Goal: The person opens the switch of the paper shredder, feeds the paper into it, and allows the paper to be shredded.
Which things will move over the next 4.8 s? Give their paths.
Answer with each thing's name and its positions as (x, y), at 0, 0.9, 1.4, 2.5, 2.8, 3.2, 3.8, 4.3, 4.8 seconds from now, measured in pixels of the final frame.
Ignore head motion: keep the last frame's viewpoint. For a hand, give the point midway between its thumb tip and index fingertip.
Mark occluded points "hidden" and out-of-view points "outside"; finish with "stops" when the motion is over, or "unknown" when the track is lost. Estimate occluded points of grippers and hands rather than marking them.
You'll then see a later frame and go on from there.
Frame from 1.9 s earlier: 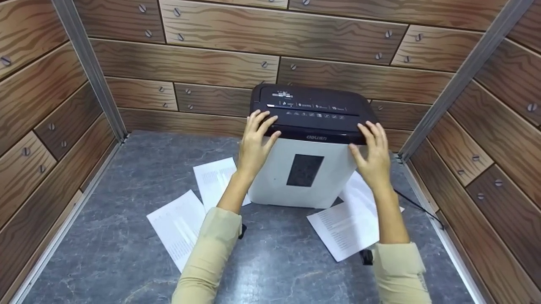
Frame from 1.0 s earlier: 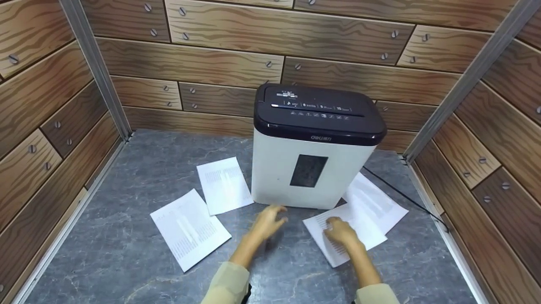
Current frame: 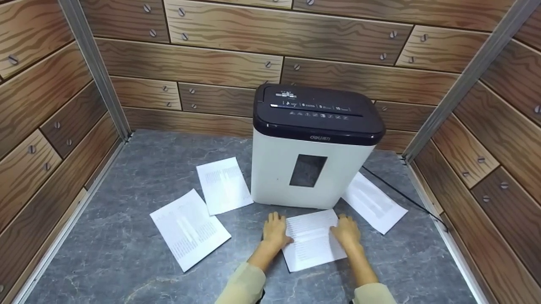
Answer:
printed white paper sheet: (314, 240) (314, 230) (311, 211) (307, 202) (308, 200) (308, 200) (312, 192) (323, 174) (347, 136)
left hand: (295, 232) (307, 204) (300, 194) (288, 188) (288, 190) (289, 190) (291, 180) (296, 157) (307, 121)
right hand: (343, 224) (337, 207) (341, 195) (344, 197) (344, 197) (345, 197) (351, 188) (365, 166) (390, 128)

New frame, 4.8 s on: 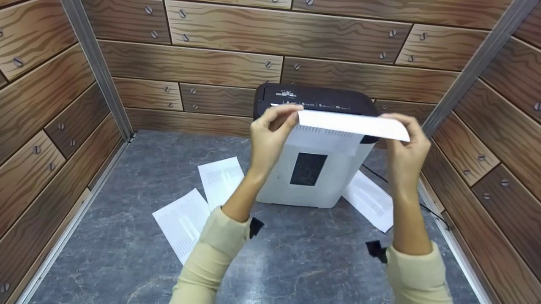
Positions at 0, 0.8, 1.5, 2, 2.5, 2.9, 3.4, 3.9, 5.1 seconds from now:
printed white paper sheet: (341, 130) (338, 123) (333, 110) (328, 113) (320, 111) (320, 111) (320, 111) (320, 111) hidden
left hand: (306, 119) (302, 118) (299, 109) (298, 113) (290, 119) (288, 126) stops
right hand: (388, 125) (376, 125) (366, 116) (362, 120) (370, 124) (368, 133) (368, 134) unknown

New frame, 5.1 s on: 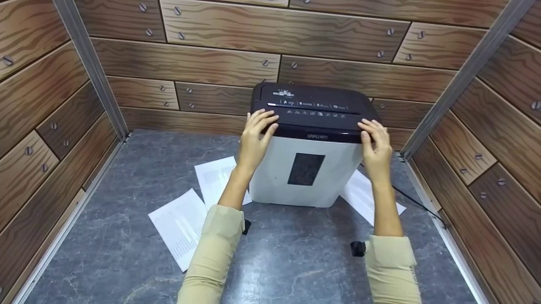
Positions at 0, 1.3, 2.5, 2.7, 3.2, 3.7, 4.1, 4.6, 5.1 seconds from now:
printed white paper sheet: (365, 198) (365, 198) (365, 198) (365, 198) (365, 198) (365, 198) (372, 205) (361, 238) (332, 238)
left hand: (286, 126) (286, 126) (287, 129) (287, 129) (287, 129) (286, 168) (304, 220) (310, 233) (305, 228)
right hand: (367, 133) (367, 134) (361, 136) (361, 136) (361, 137) (366, 183) (361, 212) (354, 238) (325, 244)

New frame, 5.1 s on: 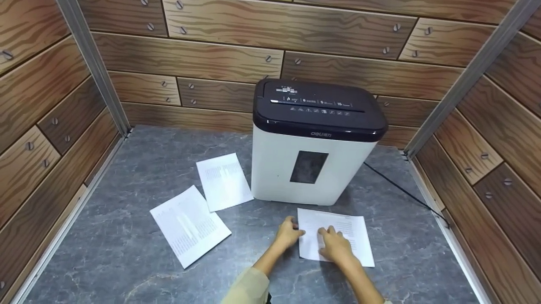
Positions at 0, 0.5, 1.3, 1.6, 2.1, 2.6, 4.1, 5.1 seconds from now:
printed white paper sheet: (334, 237) (310, 226) (302, 215) (304, 210) (306, 204) (311, 192) (339, 120) (328, 105)
left hand: (306, 226) (290, 225) (276, 214) (276, 210) (276, 202) (277, 192) (294, 116) (287, 106)
right hand: (327, 243) (325, 225) (343, 218) (347, 215) (350, 209) (356, 200) (398, 126) (381, 116)

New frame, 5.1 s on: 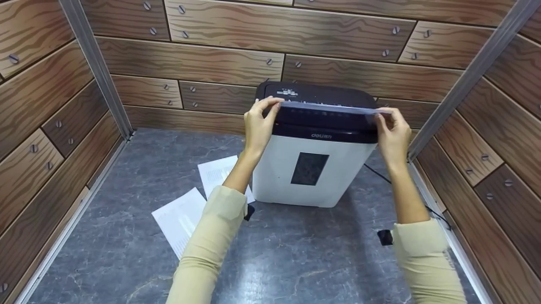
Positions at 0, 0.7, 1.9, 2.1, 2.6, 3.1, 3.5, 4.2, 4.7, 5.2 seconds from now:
left hand: (288, 108) (289, 114) (288, 118) stops
right hand: (381, 118) (371, 123) (366, 129) (366, 129) unknown

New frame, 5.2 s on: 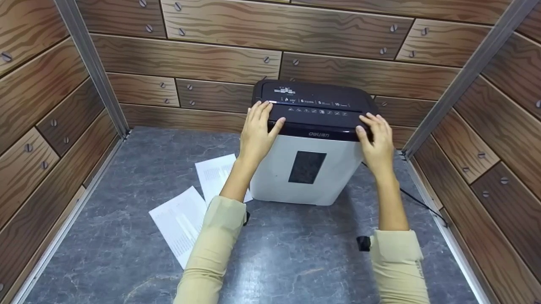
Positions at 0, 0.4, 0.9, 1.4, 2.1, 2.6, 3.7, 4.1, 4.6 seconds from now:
printed white paper sheet: (182, 225) (182, 225) (182, 225) (182, 225) (182, 225) (192, 226) (200, 229) (212, 224) (232, 204)

